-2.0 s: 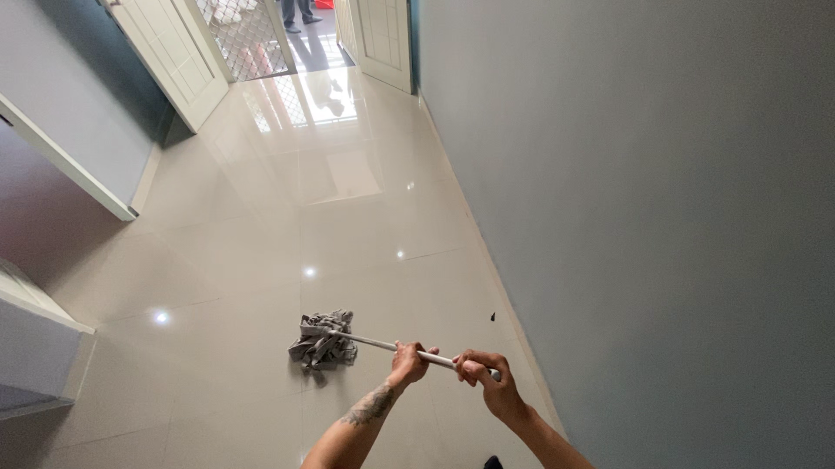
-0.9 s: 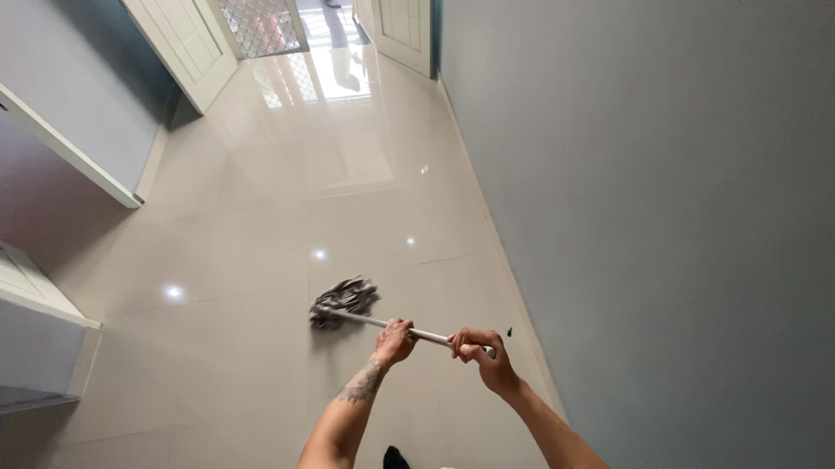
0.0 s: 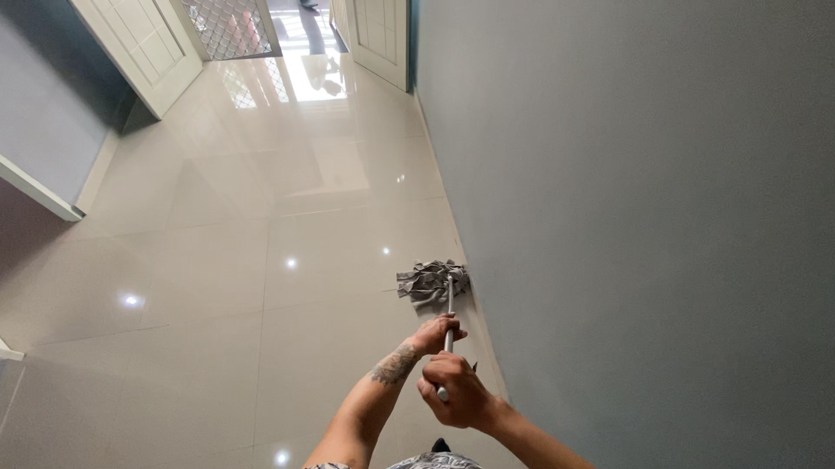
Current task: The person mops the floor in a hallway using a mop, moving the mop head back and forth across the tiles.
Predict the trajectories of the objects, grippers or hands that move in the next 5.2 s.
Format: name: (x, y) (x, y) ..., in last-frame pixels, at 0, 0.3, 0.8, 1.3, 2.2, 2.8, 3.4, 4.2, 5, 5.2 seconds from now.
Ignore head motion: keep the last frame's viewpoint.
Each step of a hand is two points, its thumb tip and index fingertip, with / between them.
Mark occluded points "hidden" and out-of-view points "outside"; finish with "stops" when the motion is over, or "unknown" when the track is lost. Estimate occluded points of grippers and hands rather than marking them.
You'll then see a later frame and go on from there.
gray strip mop with metal handle: (450, 304) (411, 289) (345, 276) (382, 206) (371, 146) (366, 107) (359, 64) (358, 17) (354, 29) (351, 40)
left hand: (467, 333)/(458, 330) (440, 300)/(434, 302) (398, 277)/(387, 284) (413, 246)/(407, 244) (390, 186)/(385, 183) (383, 148)/(380, 146) (372, 108)/(375, 102) (379, 56)/(380, 52) (381, 60)/(375, 66) (378, 76)/(372, 82)
right hand: (427, 381)/(442, 388) (451, 317)/(460, 323) (436, 263)/(432, 277) (397, 249)/(399, 257) (381, 167)/(380, 168) (373, 128)/(372, 127) (363, 81)/(362, 79) (374, 9)/(375, 18) (363, 20)/(368, 28) (358, 38)/(363, 45)

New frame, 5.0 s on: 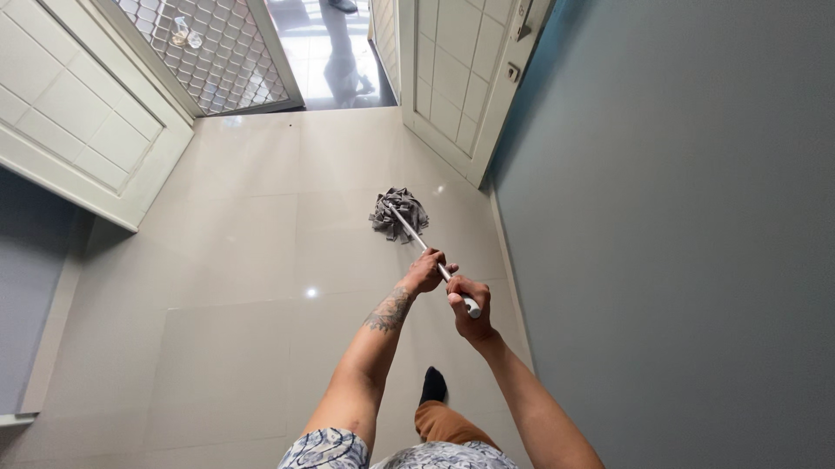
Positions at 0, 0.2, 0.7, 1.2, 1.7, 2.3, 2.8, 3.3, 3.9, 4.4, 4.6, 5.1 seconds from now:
gray strip mop with metal handle: (416, 238) (415, 286) (418, 417) outside outside outside outside outside outside outside outside outside
left hand: (457, 265)/(443, 265) (455, 315)/(441, 312) (458, 438)/(442, 425) outside outside outside outside outside outside outside outside outside
right hand: (450, 293)/(457, 299) (448, 371)/(456, 373) outside outside outside outside outside outside outside outside outside outside

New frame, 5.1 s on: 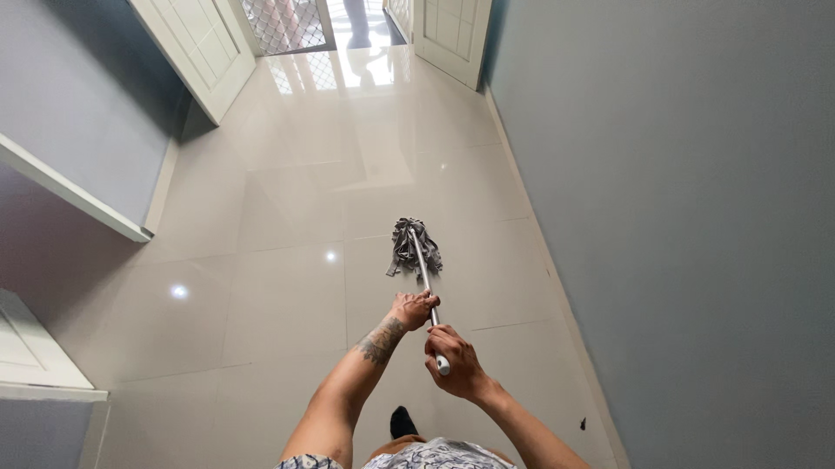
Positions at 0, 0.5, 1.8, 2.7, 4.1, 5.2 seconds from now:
gray strip mop with metal handle: (424, 272) (405, 215) (438, 90) (400, 39) (320, 71) (334, 168)
left hand: (428, 310)/(432, 306) (408, 261)/(415, 253) (482, 121)/(477, 120) (451, 13)/(447, 17) (315, 44)/(309, 55) (339, 173)/(331, 187)
right hand: (431, 356)/(432, 356) (405, 292)/(406, 288) (505, 104)/(498, 109) outside outside (338, 105)/(339, 106)

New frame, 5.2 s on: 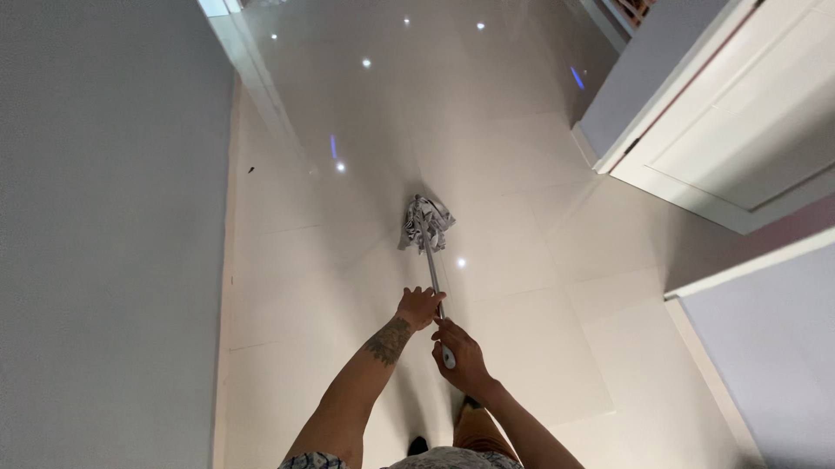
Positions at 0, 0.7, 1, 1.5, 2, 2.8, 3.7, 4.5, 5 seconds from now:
gray strip mop with metal handle: (432, 267) (418, 188) (424, 168) (419, 115) (432, 111) (382, 45) (326, 16) (295, 45) (288, 76)
left hand: (437, 315)/(442, 294) (420, 233)/(427, 216) (430, 211)/(434, 197) (431, 158)/(433, 150) (455, 147)/(452, 142) (424, 33)/(423, 37) outside (312, 8)/(307, 8) (299, 48)/(286, 47)
right hand: (437, 345)/(435, 339) (428, 241)/(427, 236) (436, 212)/(435, 207) (436, 139)/(435, 136) (464, 115)/(462, 115) (453, 10)/(449, 14) outside outside (291, 10)/(288, 20)

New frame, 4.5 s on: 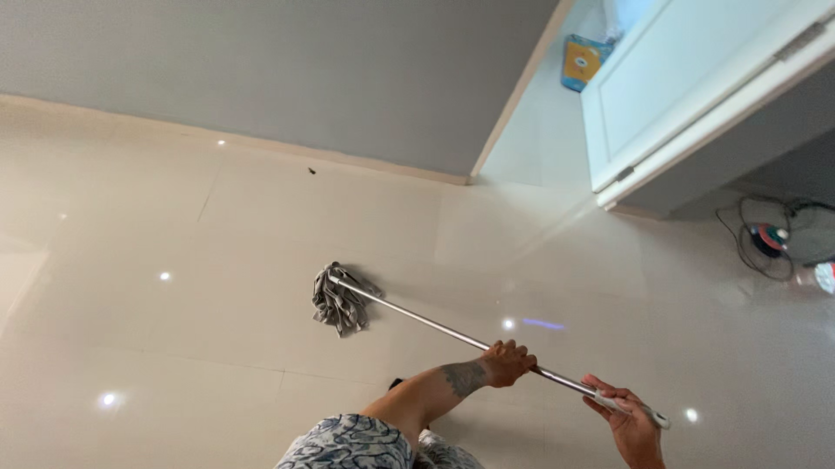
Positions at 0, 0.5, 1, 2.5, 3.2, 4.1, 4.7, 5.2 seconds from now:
gray strip mop with metal handle: (431, 323) (351, 301) (289, 321) (73, 233) outside outside outside outside
left hand: (527, 372)/(533, 360) (438, 330)/(444, 308) (376, 325)/(361, 316) (168, 183)/(171, 191) (83, 232)/(73, 240) outside outside outside
right hand: (617, 396)/(601, 390) (499, 327)/(489, 319) (404, 338)/(392, 331) (188, 157)/(185, 164) (100, 213)/(73, 217) outside outside outside

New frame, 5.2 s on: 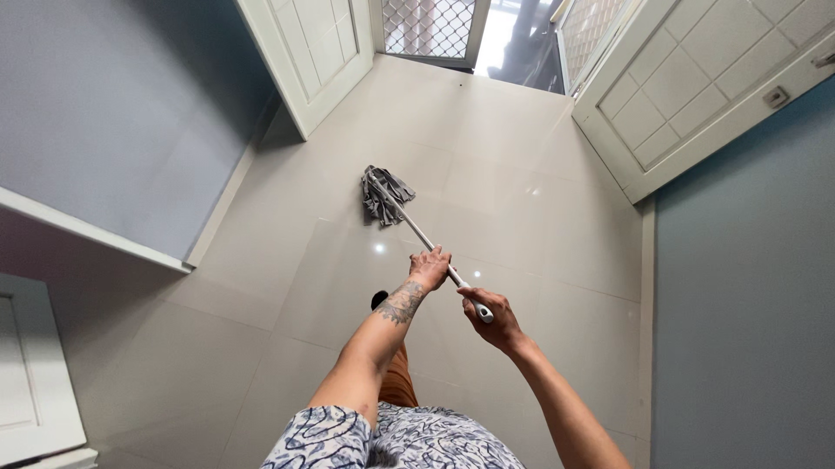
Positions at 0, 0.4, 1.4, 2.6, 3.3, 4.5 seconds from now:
gray strip mop with metal handle: (415, 227) (402, 171) (552, 132) (478, 88) (432, 123) (599, 225)
left hand: (453, 269)/(445, 261) (436, 209)/(429, 204) (592, 182)/(578, 186) (501, 137)/(486, 141) (460, 163)/(450, 164) (551, 253)/(554, 256)
right hand: (466, 303)/(459, 291) (447, 213)/(444, 205) (673, 146)/(658, 166) (538, 80)/(540, 106) (519, 129)/(509, 148) (566, 258)/(562, 270)

